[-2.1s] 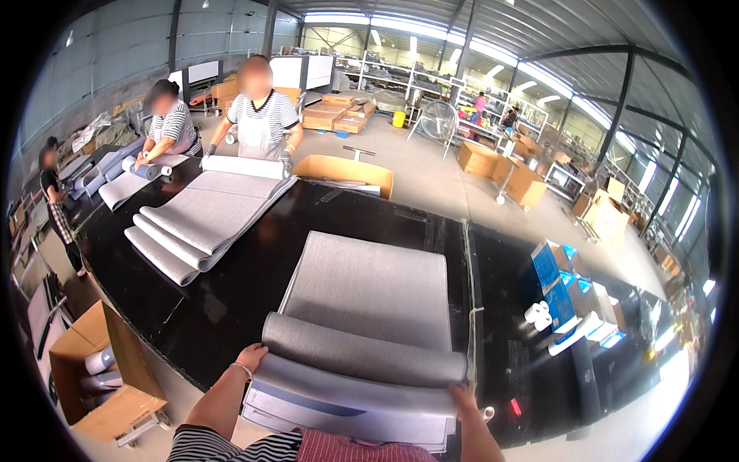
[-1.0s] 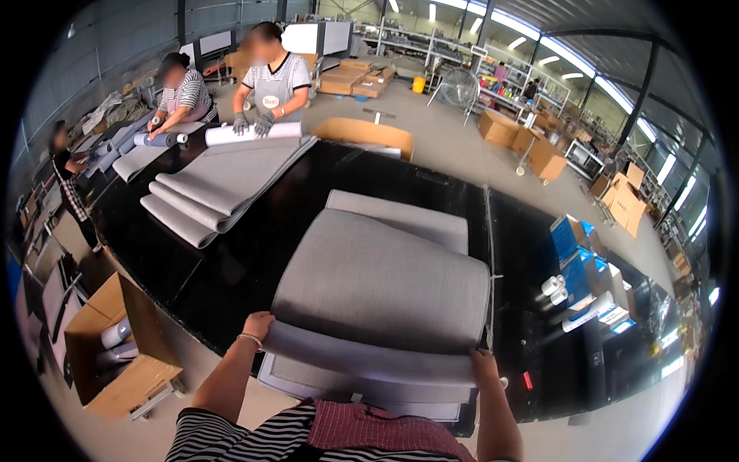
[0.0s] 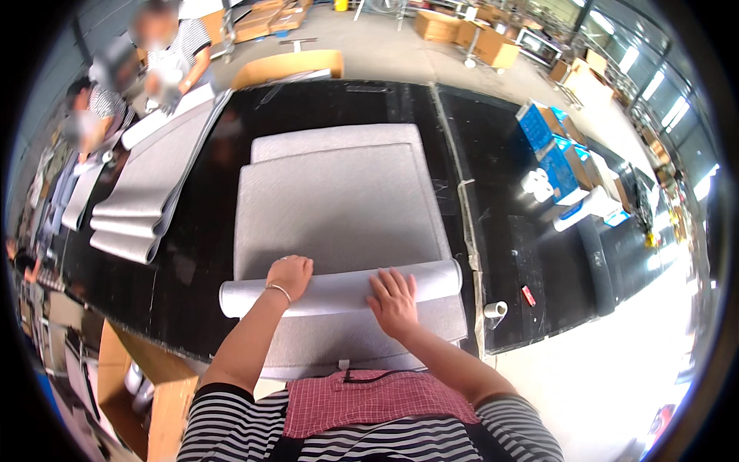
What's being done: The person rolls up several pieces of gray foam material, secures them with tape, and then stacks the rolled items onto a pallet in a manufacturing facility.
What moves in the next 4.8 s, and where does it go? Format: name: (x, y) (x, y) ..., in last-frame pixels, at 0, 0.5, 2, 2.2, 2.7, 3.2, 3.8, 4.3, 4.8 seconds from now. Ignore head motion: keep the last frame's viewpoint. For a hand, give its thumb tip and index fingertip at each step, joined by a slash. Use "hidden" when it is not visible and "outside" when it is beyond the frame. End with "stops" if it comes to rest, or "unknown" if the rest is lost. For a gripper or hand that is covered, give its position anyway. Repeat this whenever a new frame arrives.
gray mat with blue-patterned face: (344, 283) (343, 253) (375, 281) (368, 277) (326, 271) (326, 251) (332, 247) (332, 253) (324, 245)
left hand: (310, 263)/(304, 271) (338, 258)/(319, 251) (426, 263)/(439, 256) (393, 281)/(399, 263) (341, 255)/(333, 258) (239, 184)/(192, 157) (141, 171)/(108, 153) (94, 160)/(69, 143) (331, 274)/(314, 246)
right hand: (375, 294)/(377, 276) (419, 236)/(435, 226) (444, 262)/(450, 259) (441, 256)/(451, 256) (378, 249)/(378, 238) (359, 221)/(368, 229) (360, 221)/(367, 227) (362, 219)/(369, 225) (352, 221)/(360, 224)

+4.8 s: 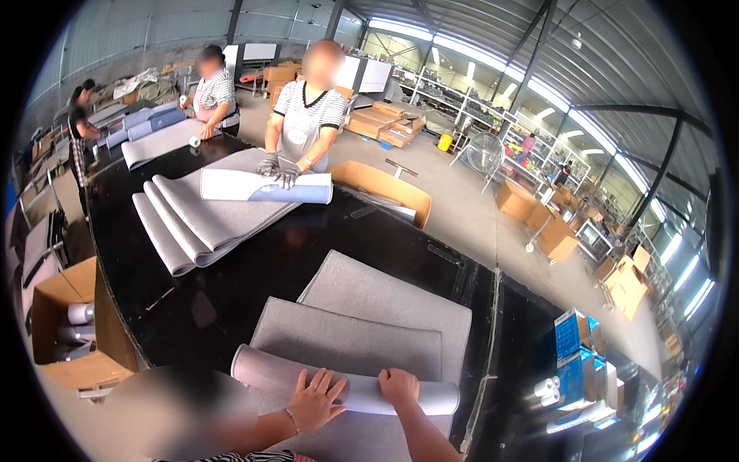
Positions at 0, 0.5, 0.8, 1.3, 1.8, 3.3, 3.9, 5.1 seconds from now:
gray mat with blue-patterned face: (349, 381) (359, 359) (360, 352) (361, 373) (343, 458) (331, 460) (345, 460) outside
small roll of clear tape: outside outside outside outside outside outside outside (355, 430)
left hand: (343, 409)/(342, 380) (351, 373)/(355, 340) (343, 367)/(351, 332) (349, 388)/(351, 359) outside/(329, 441) (226, 400)/(234, 403) outside/(323, 434) (337, 457)/(339, 427)
right hand: (384, 373)/(387, 377) (386, 358)/(392, 354) (435, 350)/(452, 342) (451, 372)/(454, 371) (437, 460)/(441, 459) outside/(438, 458) (440, 457)/(444, 455) (359, 434)/(360, 426)

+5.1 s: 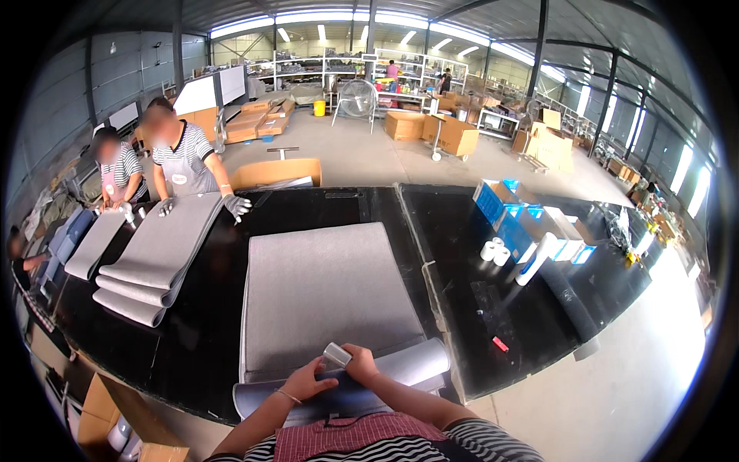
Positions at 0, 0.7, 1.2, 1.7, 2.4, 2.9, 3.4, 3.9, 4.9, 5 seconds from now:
gray mat with blue-patterned face: (346, 387) (360, 385) (369, 385) (359, 380) (335, 352) (318, 331) (310, 302) (323, 318) (316, 303) (313, 302)
small roll of clear tape: (337, 355) (347, 392) (348, 389) (345, 380) (341, 367) (330, 324) (321, 281) (350, 354) (334, 316) (331, 313)
left hand: (336, 382)/(325, 359) (320, 371)/(320, 369) (320, 382)/(322, 382) (316, 378)/(317, 378) (327, 368)/(318, 336) (326, 344)/(312, 314) (317, 323)/(307, 285) (324, 334)/(316, 300) (317, 319)/(304, 282) (316, 315)/(304, 279)
right hand: (342, 355)/(339, 349) (342, 390)/(342, 372) (342, 389)/(341, 374) (333, 382)/(331, 367) (338, 365)/(330, 349) (331, 321)/(322, 310) (324, 284)/(318, 276) (349, 356)/(339, 348) (329, 317)/(324, 306) (331, 314)/(325, 303)

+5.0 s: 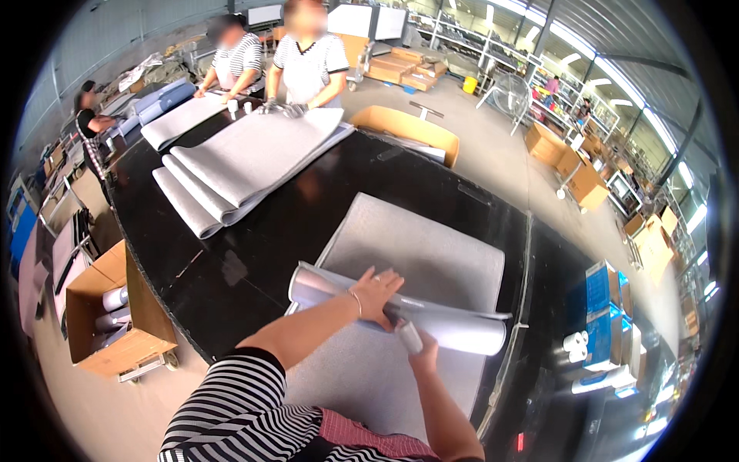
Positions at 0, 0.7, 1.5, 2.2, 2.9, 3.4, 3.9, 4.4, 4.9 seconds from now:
gray mat with blue-patterned face: (396, 310) (414, 320) (395, 341) (425, 290) (420, 282) (377, 327) (235, 290) (220, 285) (220, 285)
small roll of clear tape: (409, 337) (405, 384) (386, 372) (401, 298) (435, 384) (494, 438) stops
gray mat with white tag: (398, 295) (398, 295) (398, 295) (398, 295) (398, 295) (398, 295) (398, 295) (387, 334) (405, 300)
left hand: (390, 325)/(401, 280) (385, 335)/(394, 301) (364, 358)/(378, 313) (385, 300)/(403, 263) (389, 294)/(408, 254) (361, 346)/(356, 305) (230, 301)/(216, 270) (269, 371)/(266, 363) (243, 296)/(245, 299)
right hand: (407, 335)/(408, 321) (389, 383)/(391, 361) (382, 362)/(384, 343) (395, 298)/(397, 284) (421, 395)/(423, 383) (500, 434)/(499, 434) (456, 448)/(465, 444) (469, 437)/(468, 440) (549, 393)/(542, 399)

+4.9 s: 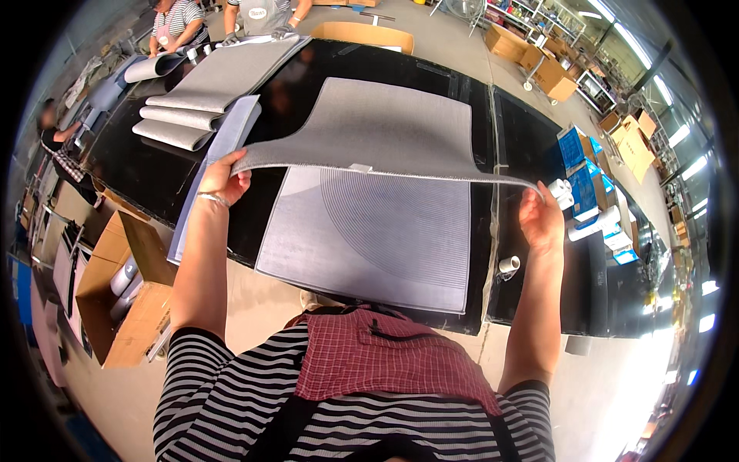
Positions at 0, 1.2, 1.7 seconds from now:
gray mat with white tag: (387, 144) (388, 164) (388, 168)
left hand: (245, 151)/(247, 155) (262, 145)/(270, 137) (262, 134)/(274, 127)
right hand: (539, 184)/(534, 189) (515, 258)/(505, 255) (465, 301)/(459, 308)

